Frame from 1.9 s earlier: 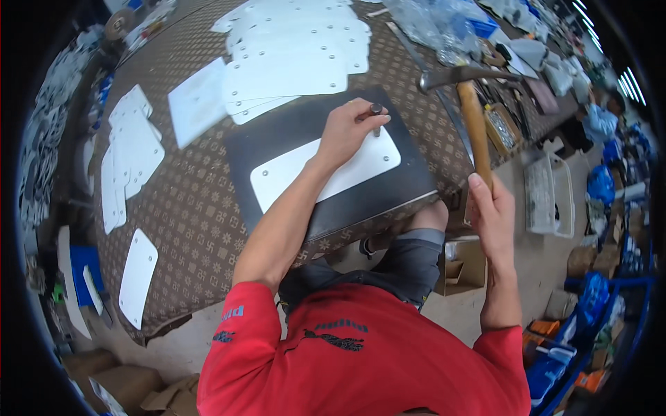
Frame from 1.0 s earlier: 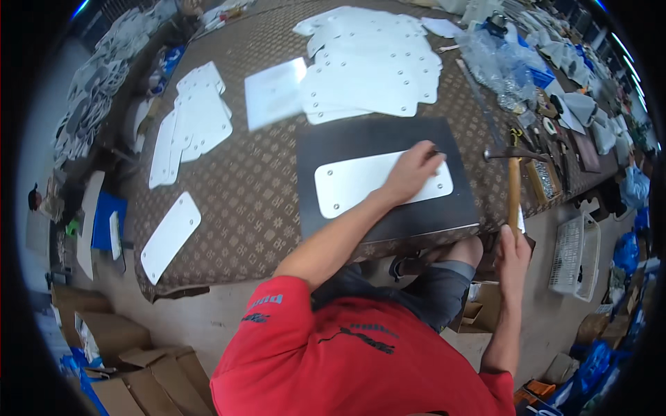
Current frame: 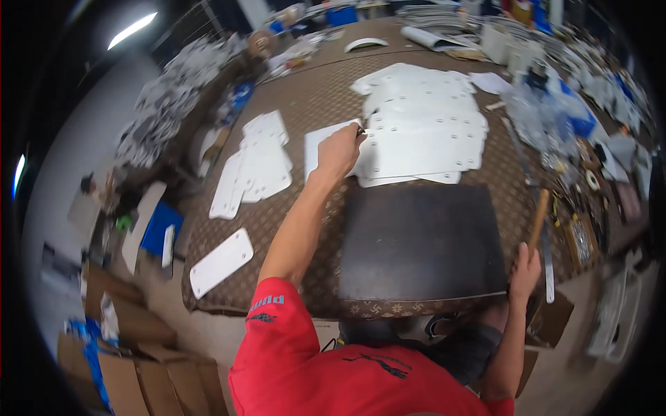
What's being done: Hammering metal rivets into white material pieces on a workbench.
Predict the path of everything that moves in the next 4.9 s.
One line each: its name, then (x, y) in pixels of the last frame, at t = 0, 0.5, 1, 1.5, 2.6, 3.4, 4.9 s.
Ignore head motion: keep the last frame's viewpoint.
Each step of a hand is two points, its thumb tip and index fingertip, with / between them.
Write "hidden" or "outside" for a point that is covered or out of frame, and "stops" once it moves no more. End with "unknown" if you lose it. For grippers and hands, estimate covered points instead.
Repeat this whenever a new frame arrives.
wooden-handled hammer: (540, 216) (545, 216) (542, 215) (540, 213) (429, 233) (458, 258) (575, 227)
dark metal punch rod: (361, 132) (317, 160) (271, 192) (364, 233) (380, 226) (389, 253) (474, 211)
white riveted panel: (270, 165) (269, 164) (286, 158) (422, 247) stops
left hand: (359, 140)/(352, 136) (280, 188)/(260, 188) (283, 194)/(279, 180) (371, 242)/(368, 227) (385, 234)/(385, 225) (390, 265)/(393, 253) (481, 213)/(481, 208)
right hand: (525, 244)/(521, 255) (533, 238)/(529, 254) (530, 237)/(527, 250) (526, 238)/(523, 252) (441, 278)/(449, 286) (447, 310)/(459, 313) (552, 271)/(548, 287)

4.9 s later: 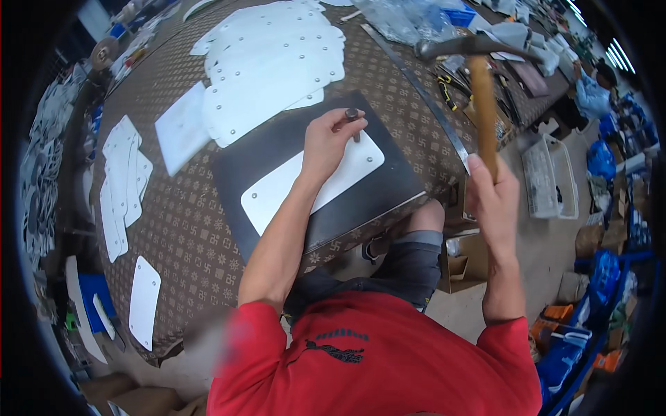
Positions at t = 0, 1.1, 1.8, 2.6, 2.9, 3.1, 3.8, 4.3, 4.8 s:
wooden-handled hammer: (484, 104) (418, 126) (417, 115) (456, 119) (456, 115) (454, 112) (450, 117) (386, 134) (357, 138)
dark metal punch rod: (354, 123) (270, 175) (168, 217) (115, 245) (112, 257) (127, 249) (242, 199) (234, 192) (244, 189)
white riveted panel: (312, 183) (315, 178) (262, 91) (254, 102) stops
white riveted panel: (110, 220) hidden hidden (110, 218) (107, 230) (91, 240) (298, 195) stops
left hand: (362, 123)/(360, 117) (285, 200)/(271, 158) (185, 91)/(178, 91) (126, 236)/(111, 248) (120, 250)/(116, 257) (103, 252)/(95, 247) (254, 200)/(249, 197) (239, 195)/(234, 185) (253, 193)/(247, 183)
right hand: (473, 157)/(474, 176) (417, 162)/(418, 169) (408, 147)/(409, 160) (445, 138)/(447, 155) (444, 137)/(448, 154) (440, 134)/(445, 152) (438, 138)/(442, 153) (395, 178)/(403, 196) (493, 113)/(444, 126)

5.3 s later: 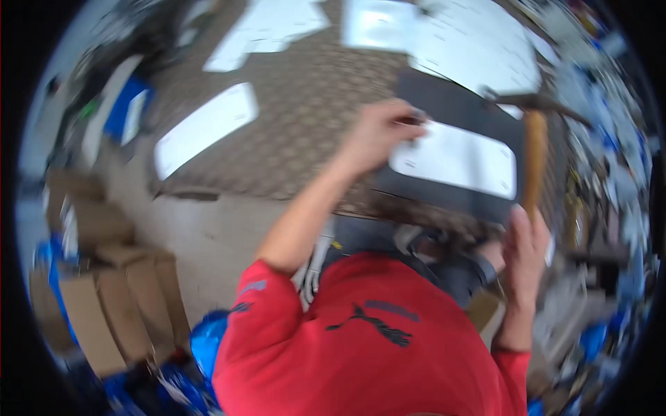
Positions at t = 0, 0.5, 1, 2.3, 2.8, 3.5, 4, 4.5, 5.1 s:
wooden-handled hammer: (534, 154) (560, 182) (581, 209) (622, 255) (546, 231) (557, 202) (549, 206) (551, 208) (552, 214)
dark metal punch rod: (414, 121) (434, 152) (481, 140) (532, 187) (527, 186) (378, 91) stops
white riveted panel: (455, 159) (455, 159) (455, 159) (455, 159) (455, 159) (455, 159) (461, 167) (489, 76) (452, 40)
white riveted panel: (232, 46) (232, 46) (232, 46) (232, 46) (232, 46) (232, 46) (232, 46) (232, 46) (261, 37)
left hand: (420, 134)/(422, 126) (428, 166)/(434, 157) (483, 152)/(484, 143) (523, 191)/(524, 185) (519, 195)/(519, 188) (433, 152)/(434, 120) (425, 167)/(432, 132) (450, 49)/(448, 35) (244, 60)/(224, 51)
right hand: (517, 208)/(517, 223) (624, 283)/(616, 278) (557, 246)/(547, 261) (592, 279)/(580, 283) (537, 263)/(528, 276) (547, 215)/(540, 227) (540, 219)/(547, 222) (542, 222)/(549, 226) (542, 229)/(548, 232)

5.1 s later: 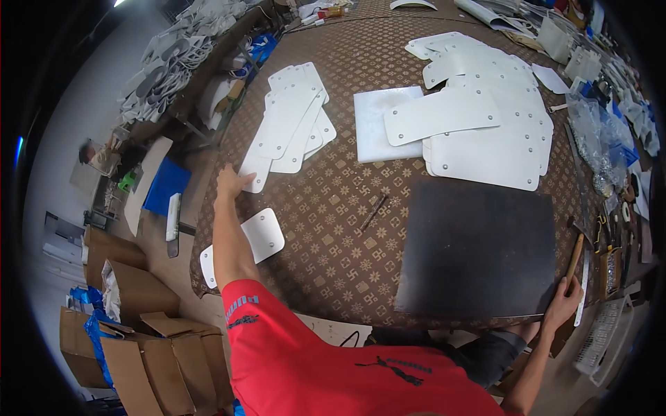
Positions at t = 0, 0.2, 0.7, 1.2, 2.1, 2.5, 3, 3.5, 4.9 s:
white riveted panel: (259, 158) (251, 161) (236, 139) (443, 257) (440, 276) (421, 278) (422, 275) (440, 306) (456, 324)
left hand: (252, 175)/(231, 166) (244, 186)/(233, 178) (211, 191)/(203, 185) (361, 230)/(358, 210) (466, 317)/(483, 298) (460, 323)/(477, 303) (460, 321)/(478, 305) (484, 273)/(495, 255) (448, 280)/(441, 275)
right hand: (567, 280)/(574, 278) (565, 273)/(572, 272) (563, 259)/(574, 250) (493, 267)/(486, 257) (617, 270)/(620, 262) (609, 257)/(608, 257) (617, 256)/(618, 254) (544, 281)/(542, 273) (603, 257)/(604, 255)

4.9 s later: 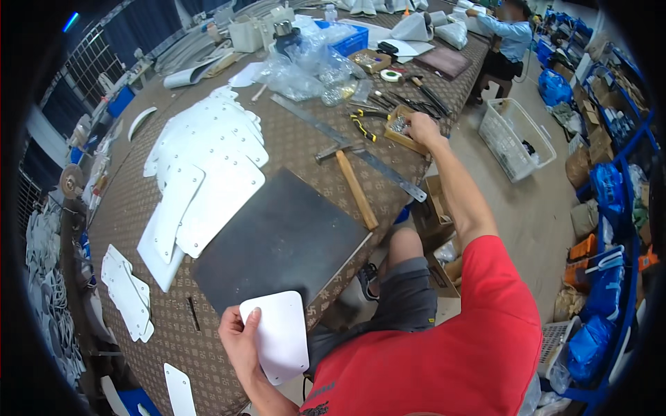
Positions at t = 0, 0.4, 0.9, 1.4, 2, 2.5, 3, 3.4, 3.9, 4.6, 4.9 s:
white riveted panel: (279, 335) (288, 334) (279, 302) (286, 301) (279, 297) (271, 291) (271, 289) (269, 284) (270, 285) (213, 295) (210, 296)
small metal rivet post: hidden hidden (284, 259) (292, 258) (271, 252) (268, 257) (268, 259) (267, 257) (265, 252) (190, 258) hidden
left hand: (257, 310)/(252, 312) (267, 308)/(262, 307) (249, 279)/(249, 278) (259, 271)/(259, 271) (247, 266)/(243, 267) (242, 274)/(237, 272) (244, 276)/(238, 273) (243, 274)/(237, 270) (242, 269)/(238, 265) (160, 270)/(157, 261) (195, 315)/(191, 306)
right hand: (408, 127)/(408, 124) (407, 123)/(408, 120) (294, 264)/(290, 260) (291, 254)/(286, 246) (341, 51)/(339, 50) (337, 74)/(337, 77) (340, 74)/(342, 74) (337, 68)/(338, 70) (336, 62)/(334, 64) (332, 190)/(330, 187) (333, 181)/(328, 182)

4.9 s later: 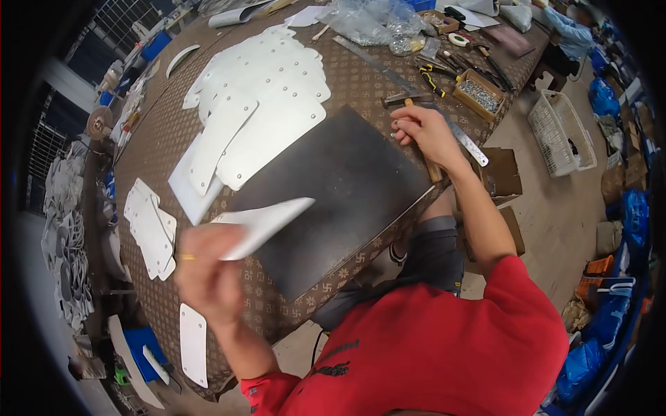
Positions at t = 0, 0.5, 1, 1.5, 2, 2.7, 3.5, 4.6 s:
white riveted panel: (258, 224) (295, 235) (295, 229) (296, 233) (293, 232) (280, 206) (279, 228) (285, 230)
small metal rivet cap: (394, 132) (343, 234) hidden hidden hidden hidden hidden hidden
small metal rivet cap: hidden hidden hidden hidden (367, 163) (353, 177) (328, 202) hidden
left hand: (235, 246)/(234, 235) (336, 251)/(338, 247) (340, 241)/(342, 229) (326, 247)/(336, 230) (328, 252)/(336, 232) (324, 211)/(343, 184) (299, 234)/(302, 229) (303, 237)/(318, 214)
right hand: (400, 123)/(394, 123) (354, 236)/(345, 230) (366, 230)/(352, 230) (401, 128)/(394, 124) (376, 159)/(374, 158) (350, 182)/(341, 182) (337, 203)/(328, 198) (345, 226)/(328, 222)

